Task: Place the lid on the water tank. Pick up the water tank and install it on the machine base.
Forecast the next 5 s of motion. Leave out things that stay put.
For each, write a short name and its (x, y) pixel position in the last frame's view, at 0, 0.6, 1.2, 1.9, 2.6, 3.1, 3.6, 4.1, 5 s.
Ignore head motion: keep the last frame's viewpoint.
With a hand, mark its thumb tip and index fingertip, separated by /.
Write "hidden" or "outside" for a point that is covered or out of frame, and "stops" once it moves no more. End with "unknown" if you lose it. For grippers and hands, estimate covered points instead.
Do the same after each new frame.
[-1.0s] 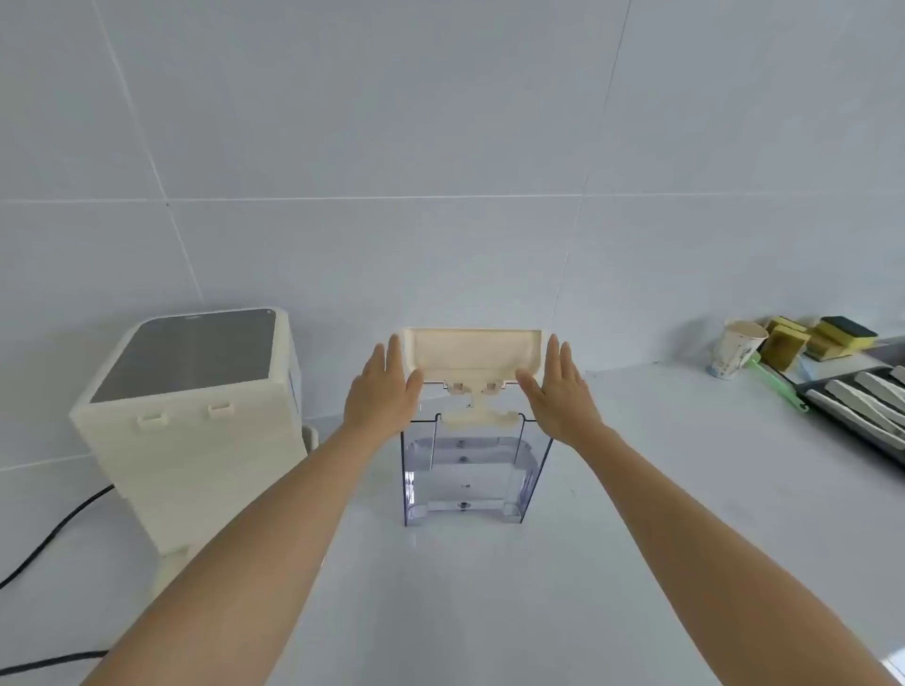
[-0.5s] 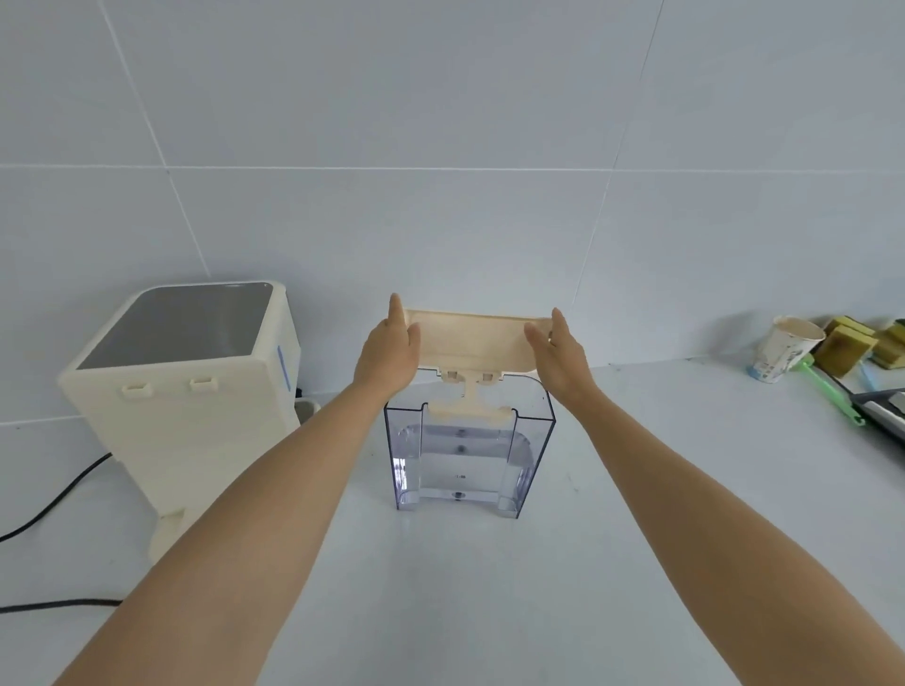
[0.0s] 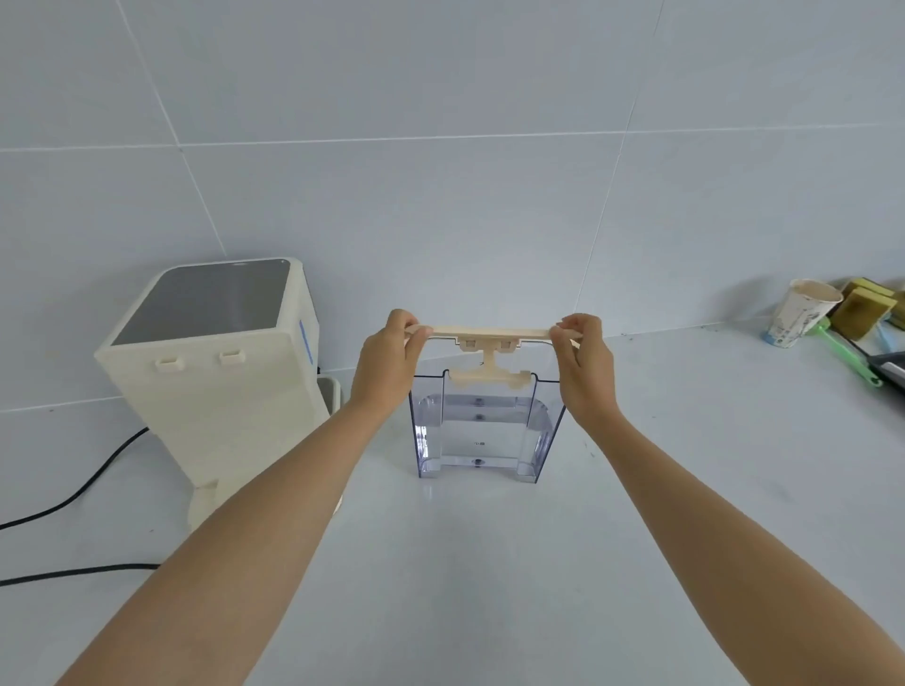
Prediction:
cream plastic tank lid: (488, 335) (480, 356) (485, 357) (481, 356) (436, 393) (374, 390) (376, 388) (359, 382) (315, 371)
clear plastic water tank: (482, 421) (482, 421) (482, 421) (476, 423) (444, 484) (381, 474) (393, 459) (381, 460) (337, 458)
left hand: (424, 324)/(411, 325) (434, 400)/(429, 351) (446, 410)/(407, 347) (479, 412)/(399, 348) (468, 488)/(456, 412) (355, 483)/(359, 427) (399, 461)/(323, 438) (365, 461)/(306, 413) (298, 462)/(252, 413)
right hand: (556, 326)/(559, 321) (527, 394)/(533, 349) (535, 352)/(537, 332) (525, 434)/(527, 362) (457, 488)/(449, 420) (388, 484)/(411, 410) (433, 313)/(417, 338) (403, 382)/(401, 360) (367, 429)/(381, 360)

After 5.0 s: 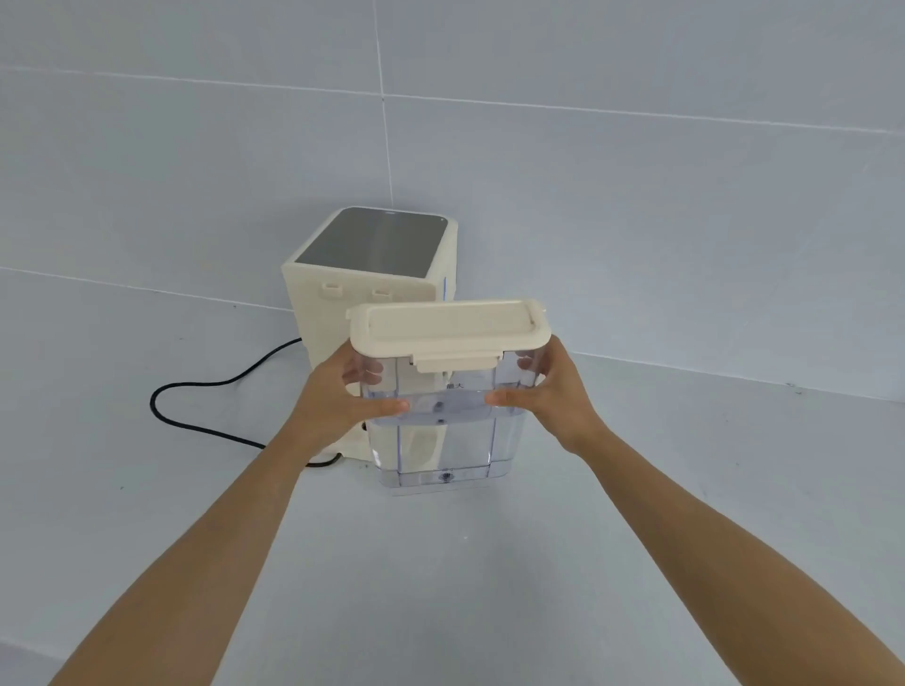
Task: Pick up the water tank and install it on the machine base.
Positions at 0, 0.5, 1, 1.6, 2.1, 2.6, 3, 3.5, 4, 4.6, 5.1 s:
cream plastic tank lid: (450, 327) (326, 179) (319, 188) (348, 248) (349, 269) (353, 278) (355, 279) (354, 289) (350, 285) (342, 290) (342, 290)
clear plastic water tank: (445, 414) (303, 288) (287, 285) (314, 335) (317, 352) (323, 358) stops
left hand: (416, 406)/(389, 349) (264, 263)/(258, 216) (257, 264)/(263, 225) (296, 316)/(301, 247) (301, 330)/(298, 257) (309, 338)/(303, 265) (313, 342)/(307, 269) (310, 351)/(307, 273) (306, 354)/(286, 256) (304, 340)/(279, 234) (296, 320)/(308, 262)
right hand: (484, 397)/(513, 333) (363, 266)/(411, 211) (351, 272)/(395, 235) (358, 318)/(417, 266) (360, 337)/(415, 288) (368, 343)/(419, 294) (370, 342)/(420, 291) (372, 354)/(426, 301) (374, 353)/(422, 300) (395, 295)/(448, 251) (412, 287)/(417, 263)

